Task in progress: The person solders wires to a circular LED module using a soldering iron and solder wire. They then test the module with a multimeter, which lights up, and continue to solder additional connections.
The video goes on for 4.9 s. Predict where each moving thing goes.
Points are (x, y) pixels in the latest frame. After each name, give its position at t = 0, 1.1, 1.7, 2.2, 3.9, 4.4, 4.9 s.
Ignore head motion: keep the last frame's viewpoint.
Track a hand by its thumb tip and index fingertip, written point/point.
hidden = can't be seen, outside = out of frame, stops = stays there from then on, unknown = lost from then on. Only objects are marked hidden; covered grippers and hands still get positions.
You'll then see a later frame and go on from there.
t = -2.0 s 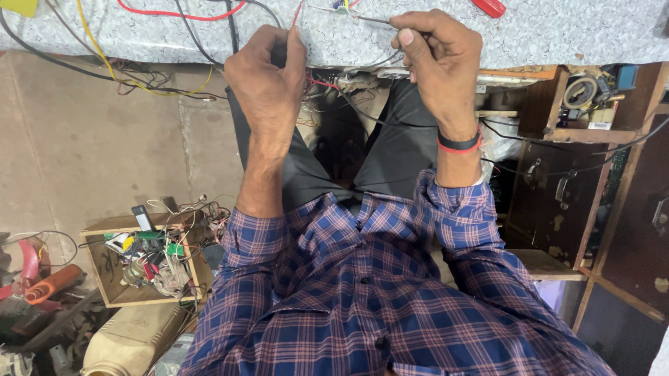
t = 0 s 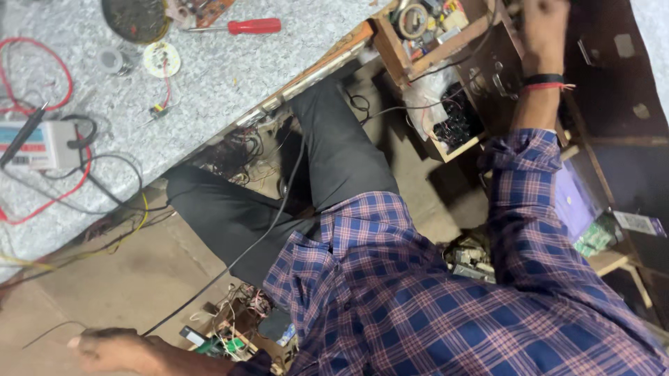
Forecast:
black cable with stripped red and black ends: (274, 222) (298, 211) stops
red and black soldering iron: hidden hidden hidden hidden outside (265, 8) outside
round white LED module with wired driver: (162, 63) (162, 63) (172, 50) (176, 62) (195, 69) stops
left hand: (68, 344)/(84, 337) (122, 282)/(101, 326) (178, 65)/(152, 60) (172, 84)/(160, 80) (180, 90)/(166, 82) (184, 87)/(168, 89) (180, 84)/(167, 80)
right hand: outside (485, 79)/(474, 94) (294, 199)/(297, 189) outside outside (269, 25)/(255, 10) outside

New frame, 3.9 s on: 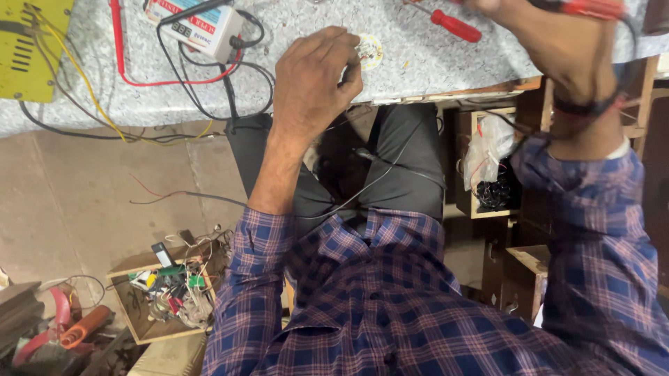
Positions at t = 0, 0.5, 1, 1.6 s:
red and black soldering iron: (554, 5) (488, 49) (469, 25) (469, 27)
right hand: (470, 5)/(464, 5) (477, 63)/(478, 45) (490, 32)/(490, 25) (496, 27)/(484, 30)

